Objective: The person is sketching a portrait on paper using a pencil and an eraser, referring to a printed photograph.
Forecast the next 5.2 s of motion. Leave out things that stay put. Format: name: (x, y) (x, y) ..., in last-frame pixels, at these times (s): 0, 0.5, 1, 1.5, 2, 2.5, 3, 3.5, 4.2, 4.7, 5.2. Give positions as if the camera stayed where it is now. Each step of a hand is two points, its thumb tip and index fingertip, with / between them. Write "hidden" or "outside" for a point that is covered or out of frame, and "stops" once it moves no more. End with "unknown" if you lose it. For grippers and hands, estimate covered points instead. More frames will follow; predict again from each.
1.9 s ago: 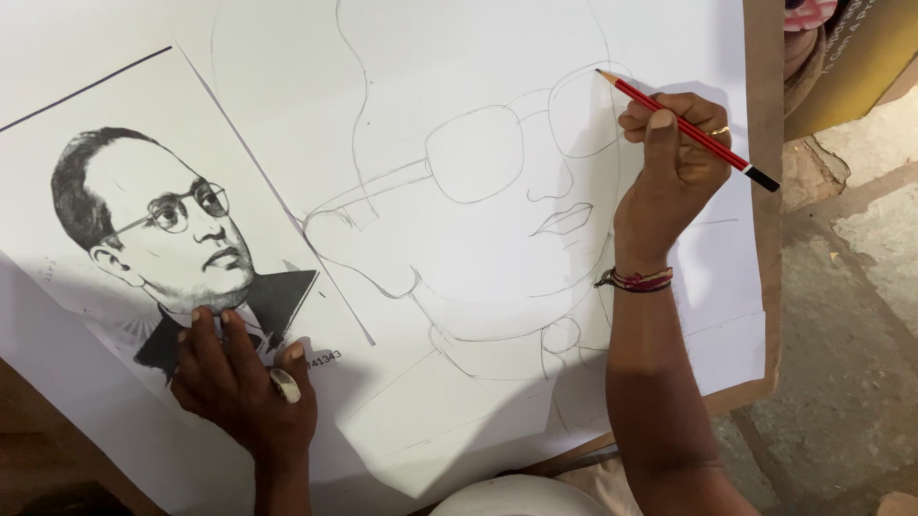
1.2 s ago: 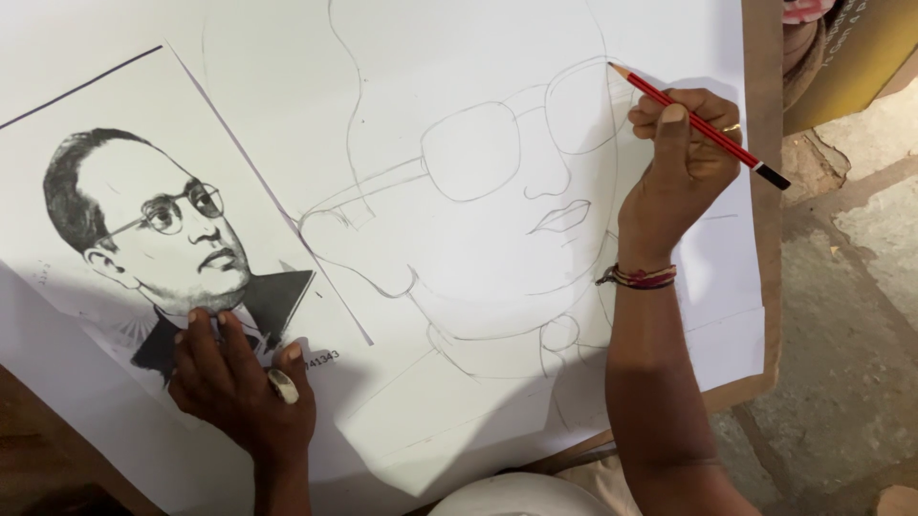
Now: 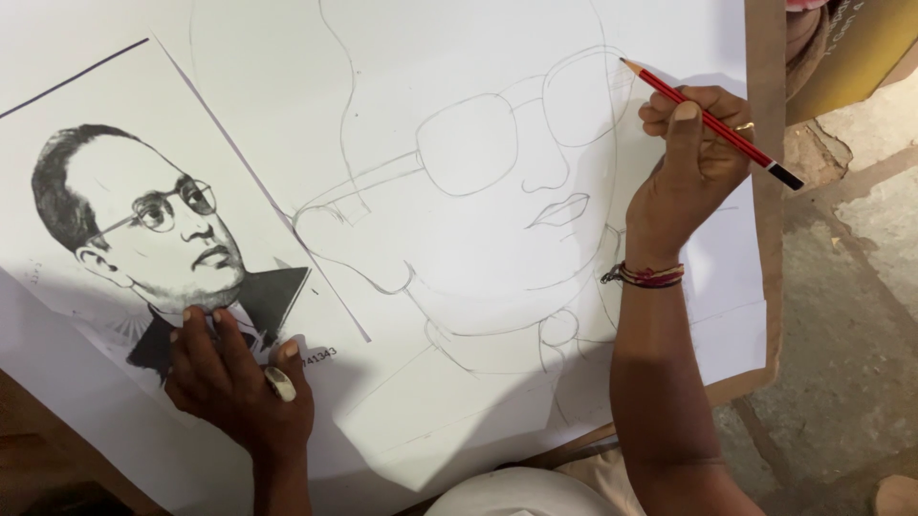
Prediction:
red pencil with black end: (711, 123) (719, 125) (712, 125) (717, 131) (711, 121) (714, 125) (715, 127) (715, 145) (713, 144) (714, 145) (715, 153)
right hand: (691, 100)/(691, 99) (704, 105)/(698, 100) (693, 103)/(690, 99) (698, 108)/(697, 104) (692, 103)/(694, 97) (693, 105)/(695, 101) (693, 106)/(694, 104) (695, 123)/(696, 121) (695, 125)/(696, 122) (694, 123)/(695, 121) (694, 131)/(695, 131)

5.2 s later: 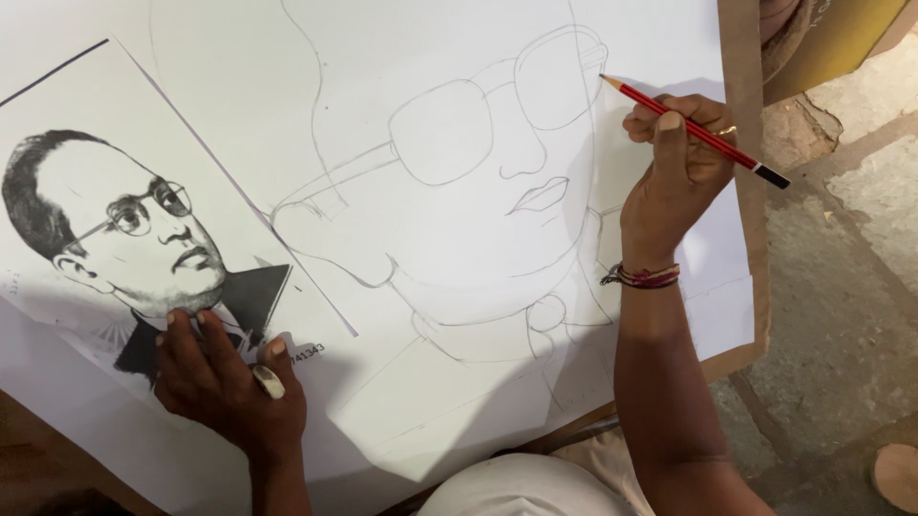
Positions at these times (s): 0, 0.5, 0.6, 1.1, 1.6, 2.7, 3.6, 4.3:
red pencil with black end: (694, 130) (692, 140) (692, 142) (689, 148) (685, 153) (666, 158) (638, 153) (619, 105)
right hand: (673, 109)/(674, 109) (670, 119)/(675, 117) (670, 120)/(675, 118) (663, 128)/(666, 126) (660, 131)/(660, 131) (638, 139)/(637, 138) (612, 135)/(612, 133) (591, 88)/(592, 83)

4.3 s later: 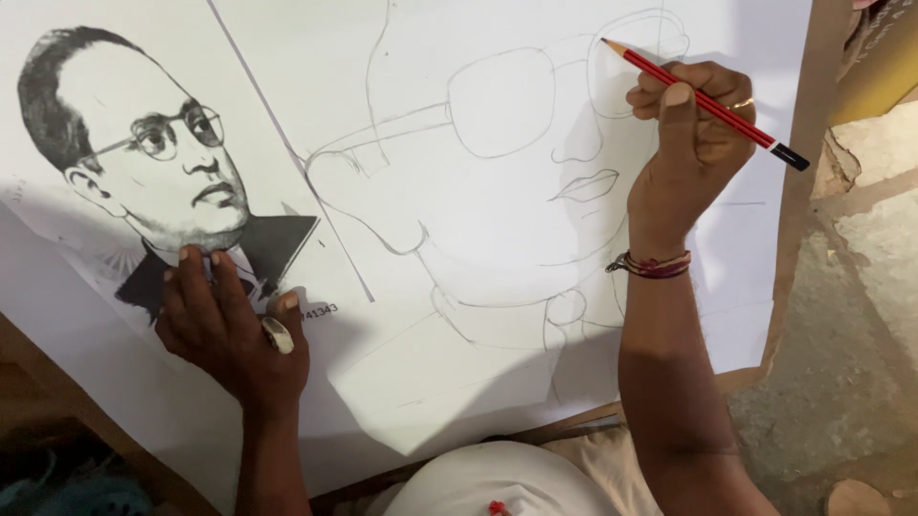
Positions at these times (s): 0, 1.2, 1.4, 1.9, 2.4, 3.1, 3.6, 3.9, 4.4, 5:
red pencil with black end: (704, 103) (701, 124) (700, 130) (701, 141) (705, 155) (714, 165) (725, 167) (765, 182) (786, 341) (811, 295)
large white sheet with portrait sketch: (433, 148) (433, 148) (433, 148) (433, 148) (433, 148) (433, 148) (433, 148) (433, 148) (436, 148) (402, 132)
left hand: (286, 292)/(219, 253) (286, 289)/(217, 249) (287, 289)/(218, 250) (288, 290)/(218, 250) (289, 289)/(220, 249) (290, 289)/(221, 249) (290, 287)/(221, 247) (291, 287)/(221, 250) (294, 288)/(222, 247) (309, 285)/(244, 248)
right hand: (679, 80)/(680, 76) (671, 102)/(673, 100) (673, 107)/(675, 106) (674, 120)/(676, 117) (677, 132)/(680, 130) (688, 142)/(690, 139) (700, 143)/(701, 141) (755, 166)/(750, 163) (761, 322)/(776, 311) (784, 275)/(798, 275)

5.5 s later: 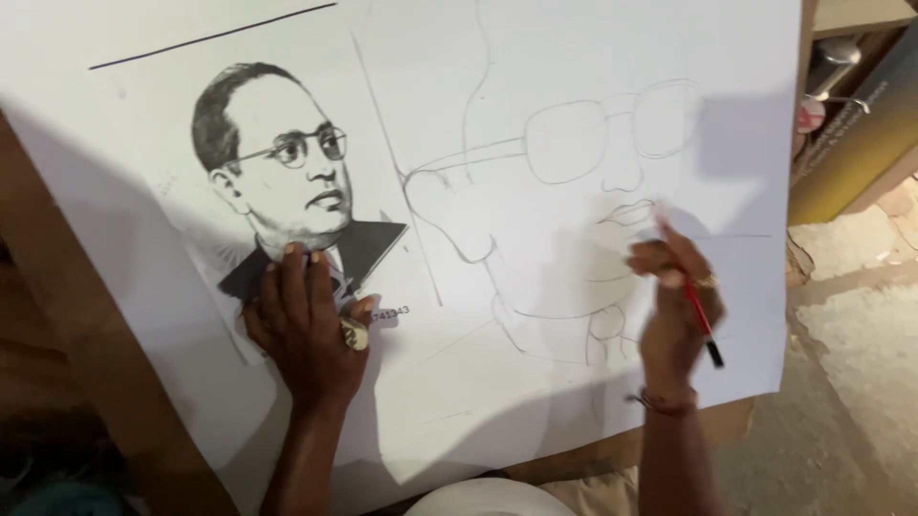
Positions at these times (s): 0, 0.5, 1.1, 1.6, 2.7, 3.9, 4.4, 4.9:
red pencil with black end: (691, 291) (621, 176) (616, 166) (618, 164) (632, 159) (658, 161) (665, 163) (671, 170)
right hand: (680, 273)/(673, 240) (600, 161)/(599, 152) (591, 153)/(598, 144) (590, 150)/(595, 142) (608, 142)/(613, 136) (640, 140)/(639, 134) (650, 142)/(648, 136) (656, 149)/(653, 144)

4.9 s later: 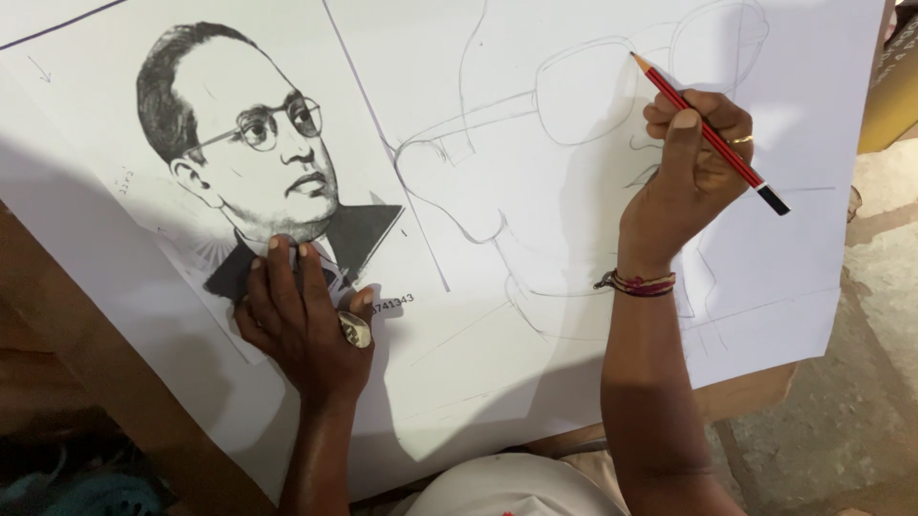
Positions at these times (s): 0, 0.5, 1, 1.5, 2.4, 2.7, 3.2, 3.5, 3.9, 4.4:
red pencil with black end: (709, 133) (707, 141) (703, 152) (705, 165) (701, 182) (700, 185) (696, 190) (694, 191) (689, 192) (675, 196)
right hand: (691, 107)/(688, 101) (690, 118)/(689, 108) (685, 131)/(688, 120) (685, 141)/(690, 134) (684, 159)/(686, 151) (681, 164)/(684, 155) (678, 169)/(681, 162) (674, 170)/(677, 163) (669, 170)/(670, 165) (650, 176)/(652, 166)

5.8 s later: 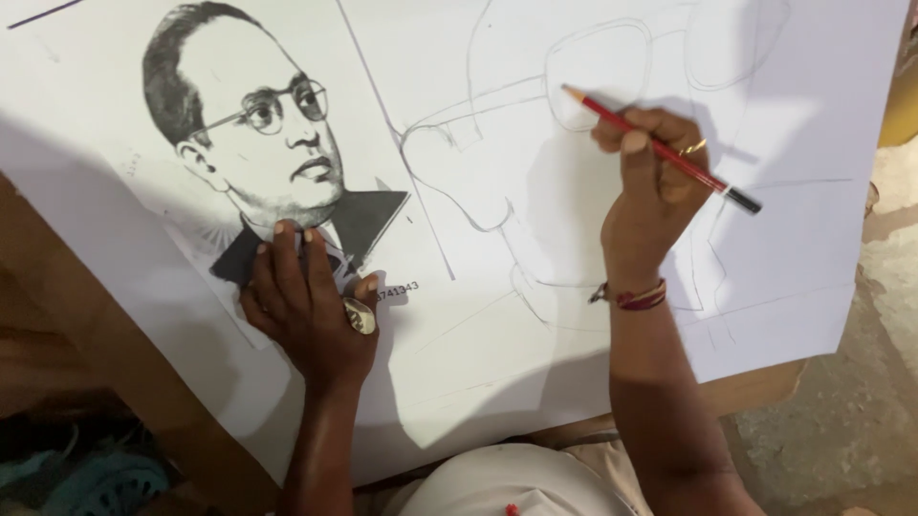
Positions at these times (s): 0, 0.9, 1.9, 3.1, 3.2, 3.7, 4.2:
red pencil with black end: (661, 148) (655, 121) (657, 140) (662, 175) (661, 177) (672, 185) (663, 189)
right hand: (634, 130)/(638, 120) (623, 102)/(625, 94) (626, 123)/(632, 111) (632, 160)/(639, 147) (630, 163)/(639, 148) (638, 170)/(644, 157) (640, 173)/(648, 162)

